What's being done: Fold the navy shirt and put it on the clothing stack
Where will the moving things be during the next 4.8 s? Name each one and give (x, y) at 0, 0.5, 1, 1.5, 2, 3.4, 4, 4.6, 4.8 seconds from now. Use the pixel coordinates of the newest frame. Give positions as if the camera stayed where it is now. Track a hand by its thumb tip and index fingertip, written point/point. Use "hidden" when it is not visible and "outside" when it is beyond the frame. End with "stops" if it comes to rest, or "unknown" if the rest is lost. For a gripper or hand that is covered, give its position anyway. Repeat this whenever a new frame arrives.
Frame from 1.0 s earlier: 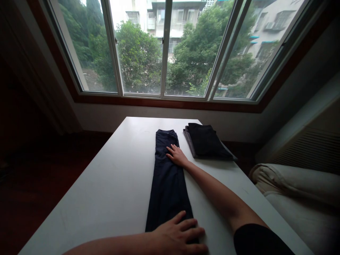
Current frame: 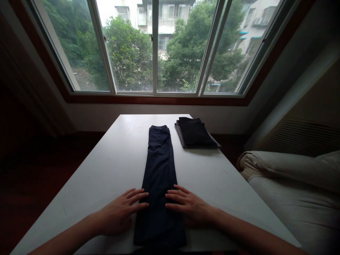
navy shirt: (160, 176) (160, 175) (159, 196) (157, 165) (157, 172) (159, 153) (158, 154) (153, 153) (152, 153)
left hand: (127, 217)/(150, 206) (147, 214)/(159, 208) (144, 225)/(143, 237) (150, 133)/(151, 138) (156, 153)/(158, 148) (148, 157)/(150, 156) (141, 160)/(143, 165) (132, 151)/(132, 157) (133, 152)/(132, 157)
right hand: (180, 222)/(165, 209) (172, 222)/(160, 208) (185, 221)/(178, 222) (165, 137)/(164, 139) (157, 156)/(158, 148) (151, 151)/(151, 145) unknown

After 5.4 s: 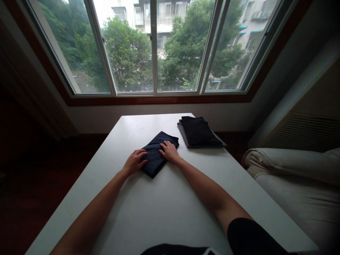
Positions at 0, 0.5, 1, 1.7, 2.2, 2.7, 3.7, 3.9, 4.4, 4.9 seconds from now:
navy shirt: (156, 154) (156, 151) (156, 152) (156, 153) (157, 153) (157, 152) (157, 154) (156, 154) (164, 163) (165, 163)
left hand: (146, 160)/(149, 155) (148, 162)/(151, 155) (148, 163)/(151, 155) (150, 167)/(151, 155) (143, 158)/(147, 154) (144, 158)/(147, 153) (154, 172)/(154, 156) (151, 166)/(150, 154) (154, 190)/(158, 174) (166, 213)/(175, 190)
right hand: (160, 151)/(161, 144) (152, 176)/(155, 176) (152, 185)/(148, 177) (151, 196)/(150, 189) (149, 187)/(145, 180) (150, 178)/(146, 168) (163, 158)/(166, 147) (169, 152)/(173, 144) (160, 161)/(156, 154) (152, 165)/(147, 158)

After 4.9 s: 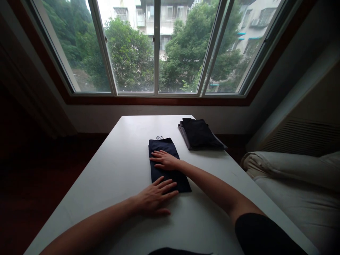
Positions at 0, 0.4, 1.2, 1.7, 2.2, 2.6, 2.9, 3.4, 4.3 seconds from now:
left hand: (172, 217)/(181, 194) (171, 217)/(179, 190) (173, 229)/(184, 203) (173, 228)/(183, 202) (175, 226)/(185, 204) (178, 228)/(186, 203) (179, 227)/(187, 203) (161, 202)/(174, 184) (161, 183)/(168, 179)
right hand: (156, 167)/(150, 160) (151, 152)/(148, 146) (149, 175)/(145, 159) (144, 157)/(144, 148) (156, 138)/(158, 138) (166, 165)/(163, 155) (165, 156)/(163, 147) (171, 152)/(169, 145) (189, 184)/(177, 176)

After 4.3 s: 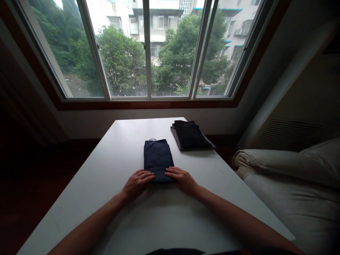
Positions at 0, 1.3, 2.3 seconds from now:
navy shirt: (159, 161) (190, 114) (193, 131)
left hand: (149, 183)/(156, 179) (181, 93)/(180, 96) (171, 155)/(173, 155)

